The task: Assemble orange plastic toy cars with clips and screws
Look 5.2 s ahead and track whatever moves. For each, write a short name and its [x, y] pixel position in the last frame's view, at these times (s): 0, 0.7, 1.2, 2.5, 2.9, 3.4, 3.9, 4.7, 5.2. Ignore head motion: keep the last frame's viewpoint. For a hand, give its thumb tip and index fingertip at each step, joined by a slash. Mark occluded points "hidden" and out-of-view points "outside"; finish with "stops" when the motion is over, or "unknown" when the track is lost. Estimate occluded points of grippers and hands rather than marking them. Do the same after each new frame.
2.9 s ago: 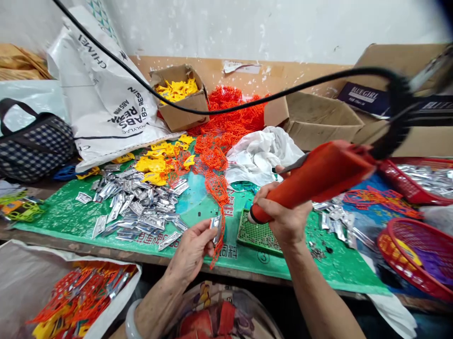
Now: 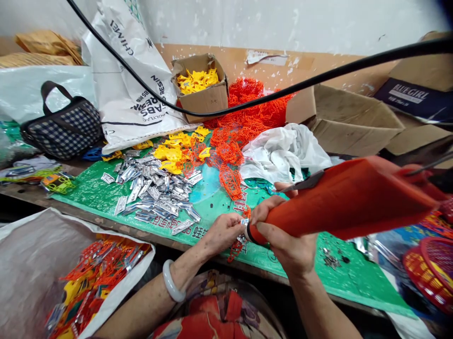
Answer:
red electric screwdriver: [340, 201] [335, 207] [326, 150] stops
orange toy car frame with teal roof: hidden [239, 238] [212, 266] [176, 243] [206, 242] [236, 222] [250, 233] [257, 244] [246, 248]
silver side clip: hidden hidden hidden [198, 212] [214, 242] [236, 246] hidden hidden hidden
right hand: [255, 222]/[264, 221] [272, 215]/[291, 196] unknown

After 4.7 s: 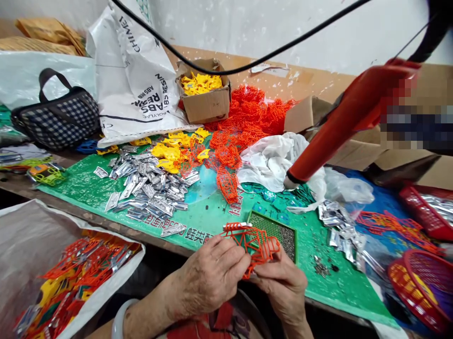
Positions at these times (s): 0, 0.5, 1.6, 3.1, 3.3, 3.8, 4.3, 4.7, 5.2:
red electric screwdriver: [347, 118] [347, 118] [347, 118] [348, 141] [335, 162] [317, 181] [313, 182] [311, 184] [352, 184]
orange toy car frame with teal roof: [251, 248] [240, 251] [256, 280] [220, 262] [224, 255] [225, 248] [226, 247] stops
silver side clip: hidden hidden hidden [226, 247] [230, 242] [231, 236] stops
left hand: [236, 273]/[257, 265] [232, 275]/[239, 278] [236, 293]/[250, 298] [234, 257]/[238, 253] [236, 252]/[242, 247] [235, 243]/[242, 239] [237, 243]/[242, 239] [235, 243]/[241, 236] [237, 242]/[241, 241]
right hand: [251, 282]/[258, 275] [245, 280]/[241, 267] [257, 303]/[258, 298] [291, 163]/[307, 151] [286, 177]/[297, 171] [271, 190]/[280, 191] [271, 192]/[278, 192] [270, 193]/[276, 194] [286, 198]/[296, 195]

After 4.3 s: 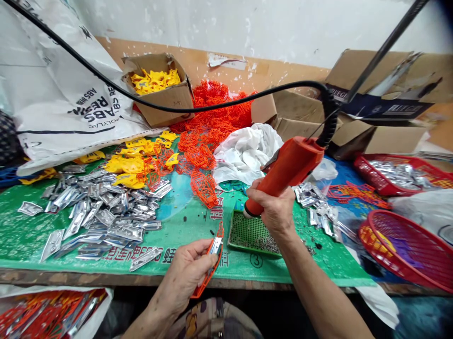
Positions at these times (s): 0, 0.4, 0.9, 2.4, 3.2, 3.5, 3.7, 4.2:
red electric screwdriver: [285, 173] [283, 176] [322, 171] [331, 198] [289, 181] [287, 182] [287, 182] [311, 177]
left hand: [221, 256]/[227, 248] [220, 256]/[226, 244] [221, 255]/[227, 251] [226, 257]/[232, 251] [222, 248]/[224, 250] [221, 246]/[224, 248] [221, 241]/[225, 243] [224, 241]/[225, 245]
right hand: [247, 190]/[255, 189] [246, 192]/[253, 191] [261, 196]/[270, 190] [243, 225]/[253, 209] [250, 196]/[257, 193] [249, 197]/[256, 194] [248, 196]/[254, 196] [259, 196]/[269, 191]

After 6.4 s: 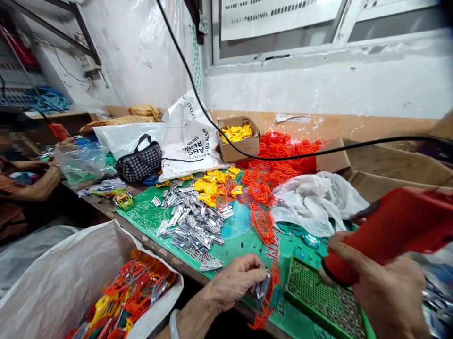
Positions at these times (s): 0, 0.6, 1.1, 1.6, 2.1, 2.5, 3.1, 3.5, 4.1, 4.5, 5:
red electric screwdriver: [389, 231] [382, 168] stops
orange toy car frame with teal roof: [266, 294] [243, 282] [235, 267] [242, 255] [265, 270] [273, 280] [282, 288] [280, 288] [278, 288] [281, 289] outside
yellow toy car hood: hidden [232, 191] [253, 193] [267, 204] [272, 275] [286, 299] [318, 310] [319, 309] [315, 311] [315, 311] [285, 294]
silver side clip: [261, 287] [230, 288] hidden hidden hidden hidden hidden hidden hidden hidden hidden
tangled orange car frames: [224, 193] [224, 193] [244, 187] [235, 207] [235, 218] stops
left hand: [273, 275]/[265, 277] [242, 265]/[245, 253] [243, 258]/[243, 237] [253, 247]/[254, 227] [262, 284]/[270, 248] [264, 301]/[287, 265] [291, 320]/[321, 295] [295, 325]/[324, 300] [292, 326]/[323, 303] [289, 325]/[321, 303] [295, 325]/[297, 325]
right hand: [331, 234]/[344, 233] [233, 194]/[234, 187] [256, 198]/[256, 194] [276, 207]/[272, 206] [264, 295]/[278, 281] [277, 326]/[275, 270] outside/[315, 278] outside/[314, 281] outside/[310, 284] outside/[313, 286] [289, 299]/[278, 269]

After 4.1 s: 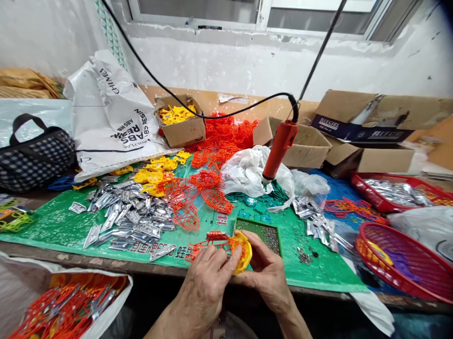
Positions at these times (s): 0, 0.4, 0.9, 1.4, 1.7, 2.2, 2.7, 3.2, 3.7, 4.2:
orange toy car frame with teal roof: [216, 248] [218, 248] [217, 289] [215, 300] [215, 301] [211, 311] [222, 308] [226, 309] [227, 278] [220, 281]
yellow toy car hood: [242, 252] [242, 252] [220, 250] [222, 255] [222, 257] [223, 262] [228, 262] [229, 259] [240, 291] [249, 298]
left hand: [228, 270]/[245, 244] [226, 272]/[245, 244] [225, 269]/[230, 268] [215, 243]/[221, 253] [216, 247]/[221, 254] [222, 263]/[224, 264] [227, 271]/[233, 266] [230, 264]/[235, 258] [228, 299]/[247, 283] [233, 318]/[250, 291]
right hand: [234, 281]/[240, 235] [233, 280]/[241, 235] [222, 252]/[216, 233] [222, 250]/[215, 247] [222, 256]/[218, 252] [223, 262]/[222, 251] [232, 273]/[237, 245] [231, 266]/[230, 249] [249, 289]/[247, 266] [237, 329]/[257, 274]

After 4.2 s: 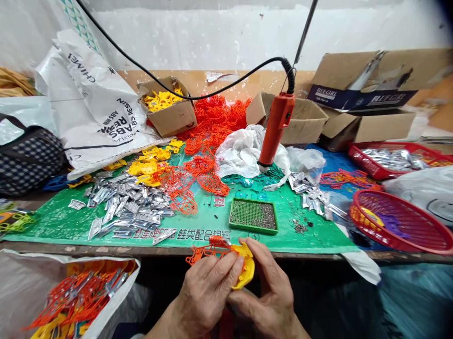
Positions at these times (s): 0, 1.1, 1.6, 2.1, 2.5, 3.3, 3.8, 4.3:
red electric screwdriver: [276, 130] [276, 130] [276, 130] [276, 130] [276, 130] [255, 154] [258, 157] [257, 158]
orange toy car frame with teal roof: [216, 254] [233, 272] [222, 313] [227, 323] [220, 296] [226, 261] stops
yellow toy car hood: [243, 266] [236, 272] [228, 264] [236, 267] [224, 252] [226, 230] stops
left hand: [229, 284]/[244, 260] [234, 284]/[248, 278] [227, 259]/[235, 260] [242, 280]/[245, 272] [229, 256]/[230, 258] [232, 233]/[234, 238] stops
right hand: [233, 291]/[249, 245] [237, 282]/[237, 247] [232, 257]/[228, 263] [239, 264]/[239, 272] [283, 165]/[299, 146] [236, 175]/[240, 167] [238, 173]/[243, 173] [238, 175]/[242, 176]

